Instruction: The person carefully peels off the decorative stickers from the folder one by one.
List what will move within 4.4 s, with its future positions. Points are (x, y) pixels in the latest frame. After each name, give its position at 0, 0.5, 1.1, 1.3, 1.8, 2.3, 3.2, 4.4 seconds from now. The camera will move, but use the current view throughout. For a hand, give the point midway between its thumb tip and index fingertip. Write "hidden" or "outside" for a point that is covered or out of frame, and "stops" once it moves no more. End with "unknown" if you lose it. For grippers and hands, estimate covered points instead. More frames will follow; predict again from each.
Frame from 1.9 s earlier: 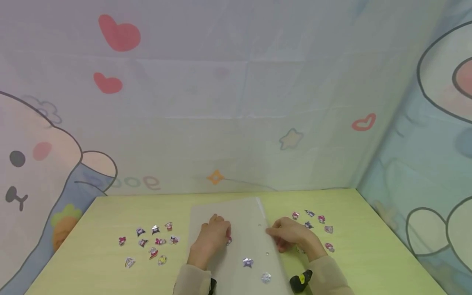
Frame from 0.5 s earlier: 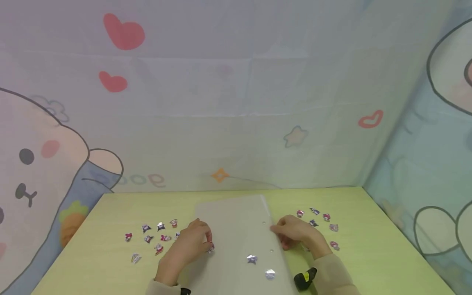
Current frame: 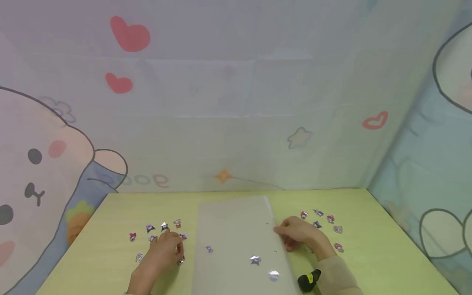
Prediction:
left hand: (193, 247) (193, 244) (192, 233) (195, 231) (214, 240) stops

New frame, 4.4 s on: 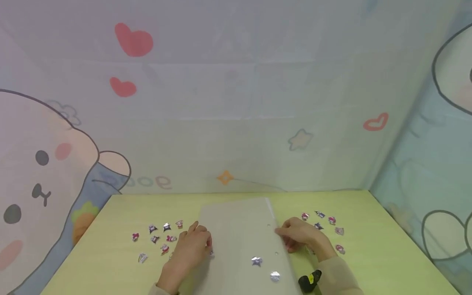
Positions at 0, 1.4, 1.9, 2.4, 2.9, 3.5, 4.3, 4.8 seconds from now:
small lilac cartoon sticker: (212, 255) (160, 276) stops
left hand: (218, 240) (173, 260) (181, 254) (229, 248) (257, 250) (261, 253) stops

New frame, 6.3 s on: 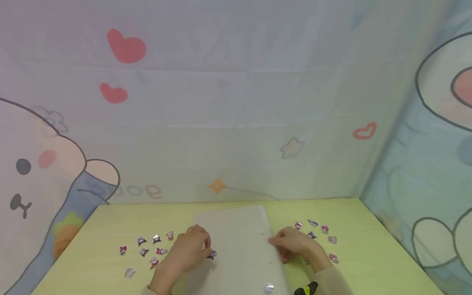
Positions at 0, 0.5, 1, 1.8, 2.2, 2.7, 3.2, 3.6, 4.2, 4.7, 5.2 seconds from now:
shiny purple cartoon sticker: (212, 255) (184, 236) (180, 233) (178, 237) stops
round silvery sticker: (268, 288) (268, 288) (268, 288) (268, 288) (268, 288) (268, 288) (268, 288) (270, 288) (268, 289) (268, 288) (259, 284)
left hand: (219, 243) (194, 228) (190, 224) (188, 226) (190, 223) (231, 234) (270, 277) (273, 278) (274, 277) (273, 277) (261, 270)

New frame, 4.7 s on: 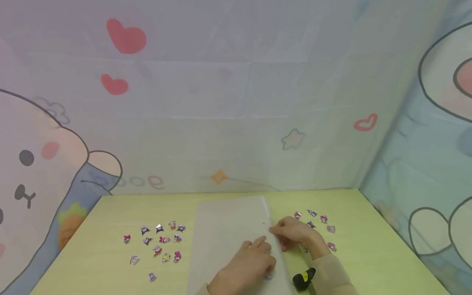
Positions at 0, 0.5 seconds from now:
round silvery sticker: (268, 275) (259, 271)
left hand: (273, 265) (262, 258)

